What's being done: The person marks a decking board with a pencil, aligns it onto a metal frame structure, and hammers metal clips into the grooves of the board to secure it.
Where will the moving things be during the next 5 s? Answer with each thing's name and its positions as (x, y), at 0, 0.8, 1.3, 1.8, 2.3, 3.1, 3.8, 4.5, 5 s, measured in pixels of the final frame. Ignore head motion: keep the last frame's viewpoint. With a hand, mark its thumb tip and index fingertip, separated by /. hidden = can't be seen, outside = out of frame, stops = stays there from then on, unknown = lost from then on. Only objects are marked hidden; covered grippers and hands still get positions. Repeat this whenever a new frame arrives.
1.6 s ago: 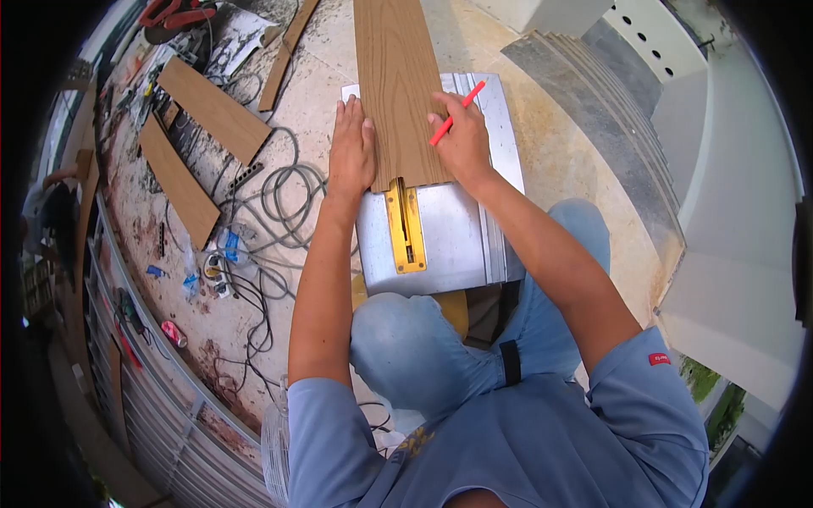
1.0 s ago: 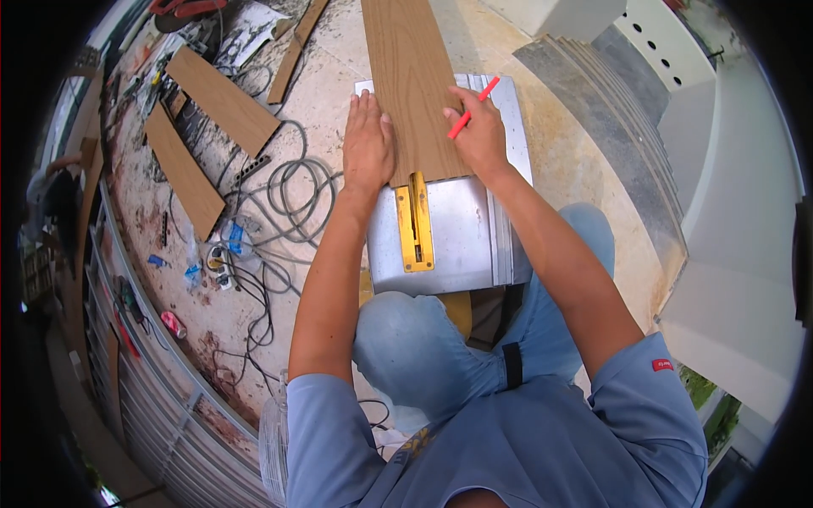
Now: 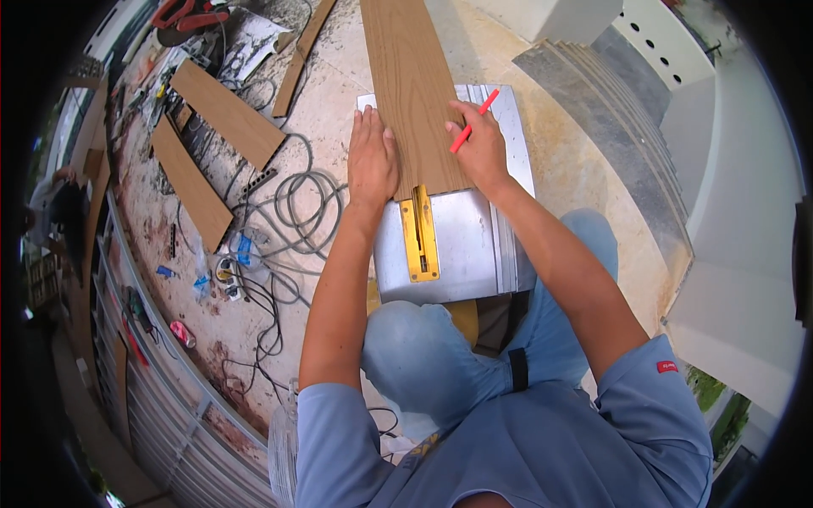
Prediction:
brown notched decking board: (413, 91) (413, 93) (401, 81) (387, 83) (408, 70) (344, 216) (413, 87) (83, 250) (53, 323)
red pencil: (474, 121) (474, 125) (454, 104) (437, 79) (506, 65) hidden hidden hidden hidden
right hand: (450, 126)/(455, 106) (449, 129)/(455, 109) (430, 112)/(436, 92) (418, 88)/(420, 78) (488, 58)/(488, 66) (478, 128)/(473, 189) outside (46, 237)/(44, 178) unknown

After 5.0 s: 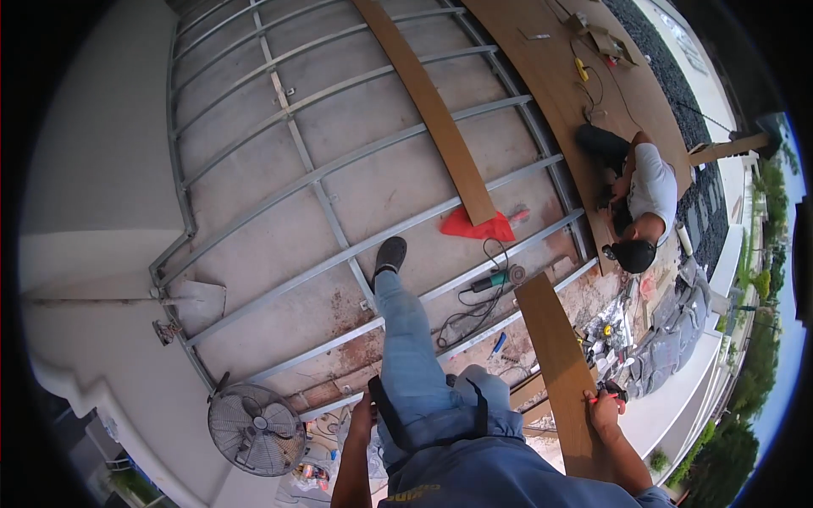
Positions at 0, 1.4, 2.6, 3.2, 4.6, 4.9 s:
brown notched decking board: (565, 378) (516, 140) outside outside outside outside
red pencil: (600, 398) hidden outside outside outside outside
left hand: (368, 390)/(377, 399) (319, 147)/(330, 170) outside outside outside outside
right hand: (587, 392)/(598, 400) (545, 149)/(560, 175) outside/(542, 1) outside outside outside

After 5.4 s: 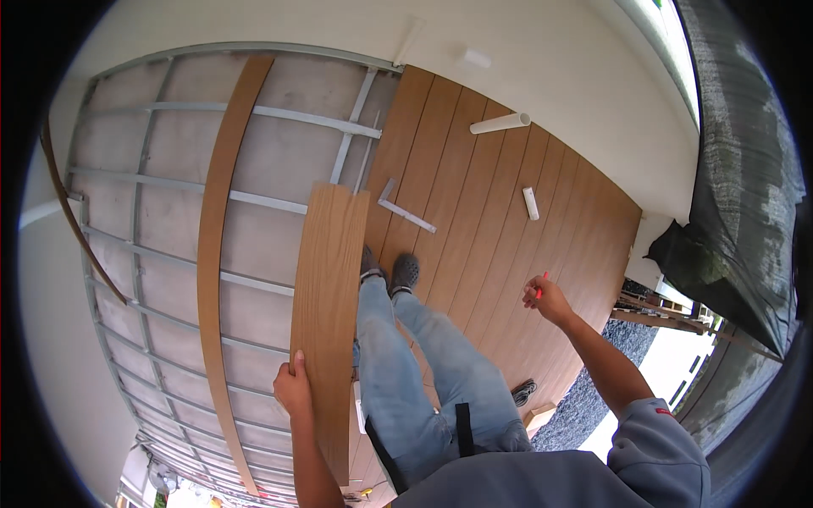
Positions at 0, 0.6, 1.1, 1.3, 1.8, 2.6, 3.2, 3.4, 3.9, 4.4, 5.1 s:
brown notched decking board: (325, 324) (355, 155) (362, 130) (359, 127) (360, 127) (361, 127) (362, 129) (358, 134) (363, 132) stops
red pencil: (540, 287) (443, 156) (405, 116) (397, 112) (396, 112) (395, 111) (396, 111) (381, 99) (356, 88) (359, 86) (361, 84)
left hand: (298, 353)/(296, 373) (328, 166)/(318, 187) (339, 149)/(336, 166) (335, 147)/(333, 163) (336, 145)/(332, 161) (337, 146)/(332, 162) (341, 144)/(336, 161) (343, 140)/(338, 157) (346, 139)/(341, 157) (349, 138)/(342, 157) (352, 135)/(345, 155)
right hand: (527, 287)/(526, 291) (438, 164)/(438, 161) (398, 124)/(395, 117) (389, 121)/(388, 115) (388, 120)/(387, 113) (388, 119)/(388, 112) (390, 119)/(390, 112) (376, 109)/(374, 102) (353, 98)/(356, 95) (356, 95)/(359, 93) (358, 93)/(360, 91)

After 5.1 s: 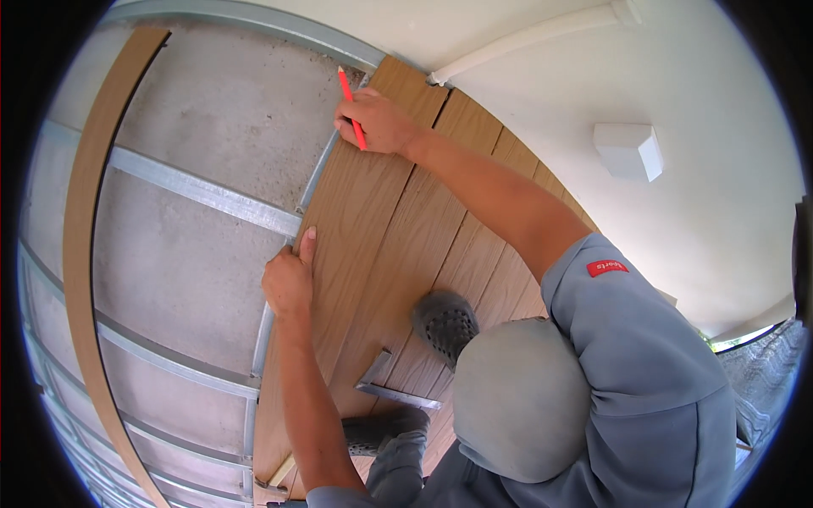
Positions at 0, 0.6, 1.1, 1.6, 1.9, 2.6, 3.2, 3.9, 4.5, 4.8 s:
brown notched decking board: (347, 231) (346, 234) (331, 242) (319, 276) (315, 302) (332, 246) (333, 246) (330, 236) (335, 207) (308, 256)
red pencil: (352, 108) (353, 104) (424, 191) (458, 209) (458, 227) (468, 212) stops
left hand: (311, 230)/(295, 262) (308, 225)/(290, 255) (301, 227)/(284, 257) (301, 224)/(285, 248) (269, 272)/(253, 281) (238, 341)/(252, 356) (239, 340)/(254, 356) (192, 419)/(190, 427) (270, 455)/(288, 454) (276, 459)/(287, 455)
right hand: (339, 126)/(347, 123) (338, 122)/(343, 119) (409, 213)/(406, 196) (458, 226)/(455, 206) (442, 196)/(438, 180) (401, 174)/(399, 147) (402, 172)/(404, 143) (406, 161)/(401, 135) (412, 118)/(407, 104) (341, 172)/(331, 157)

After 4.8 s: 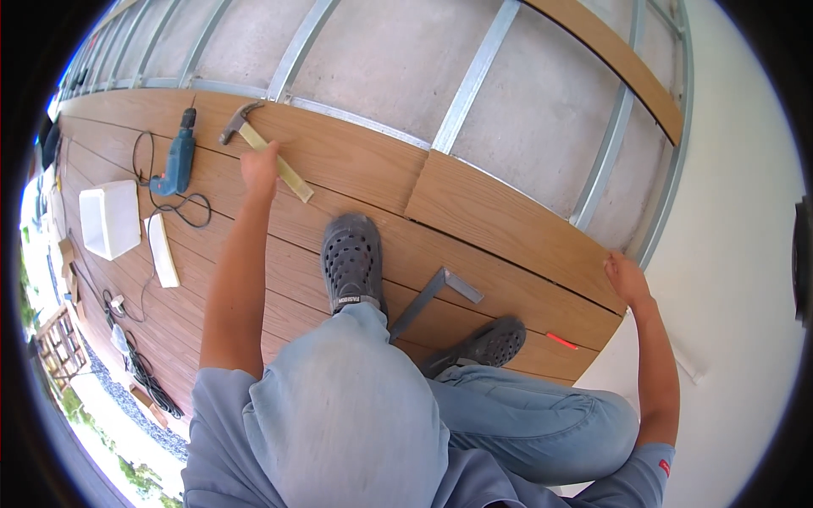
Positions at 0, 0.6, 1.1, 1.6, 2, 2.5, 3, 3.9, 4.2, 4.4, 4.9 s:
brown notched decking board: (536, 229) (523, 233) (537, 239) (538, 242) (523, 232) (538, 239) (546, 255) (542, 245) (521, 231) (540, 241) (516, 219)
claw hammer with wooden handle: (271, 156) (394, 144) (585, 189) (621, 219) (592, 182) (648, 234) (671, 260) (653, 255) (653, 233) (645, 219) (594, 144)
left hand: (275, 140)/(275, 156) (407, 144)/(388, 138) (416, 185)/(392, 186) (405, 189)/(381, 195) (394, 181)/(373, 188) (397, 187)/(377, 192) (392, 188)/(371, 195) (394, 185)/(369, 191) (395, 193)/(371, 194) (435, 204)/(412, 203) (436, 202)/(420, 202)
right hand: (608, 264)/(609, 256) (429, 129)/(439, 128) (561, 161)/(564, 164) (604, 206)/(604, 199) (563, 166)/(558, 159) (635, 229)/(631, 222) (651, 242)/(649, 231) (636, 249)/(636, 245) (642, 219)/(638, 205) (634, 210)/(634, 190) (566, 140)/(565, 122)

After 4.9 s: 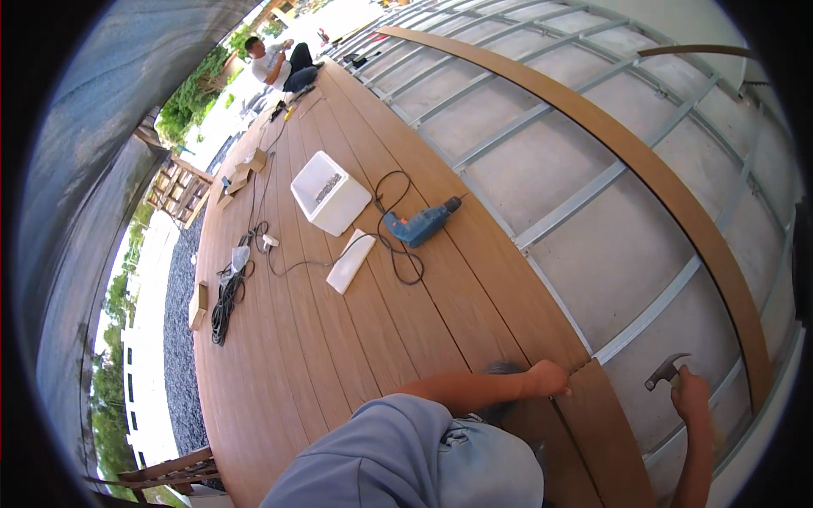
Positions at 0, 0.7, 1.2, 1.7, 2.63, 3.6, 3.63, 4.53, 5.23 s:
brown notched decking board: (607, 438) (599, 425) (616, 444) (615, 457) (617, 464) stops
claw hammer with wooden handle: (694, 400) (642, 328) (618, 314) (602, 305) (606, 330) (603, 336) (596, 336) stops
left hand: (568, 394)/(557, 388) (551, 416)/(562, 403) (593, 420)/(609, 405) (612, 413)/(611, 401) (615, 404)/(610, 401) (616, 406)/(613, 400) (615, 403)/(613, 397) (620, 407)/(620, 399) (618, 406)/(621, 397)
right hand: (677, 391)/(684, 376) (619, 335)/(620, 319) (591, 321)/(586, 313) (581, 322)/(572, 320) (582, 343)/(582, 345) (577, 340)/(572, 340) (574, 345)/(569, 346) (570, 339)/(567, 342) (577, 346)/(573, 347)

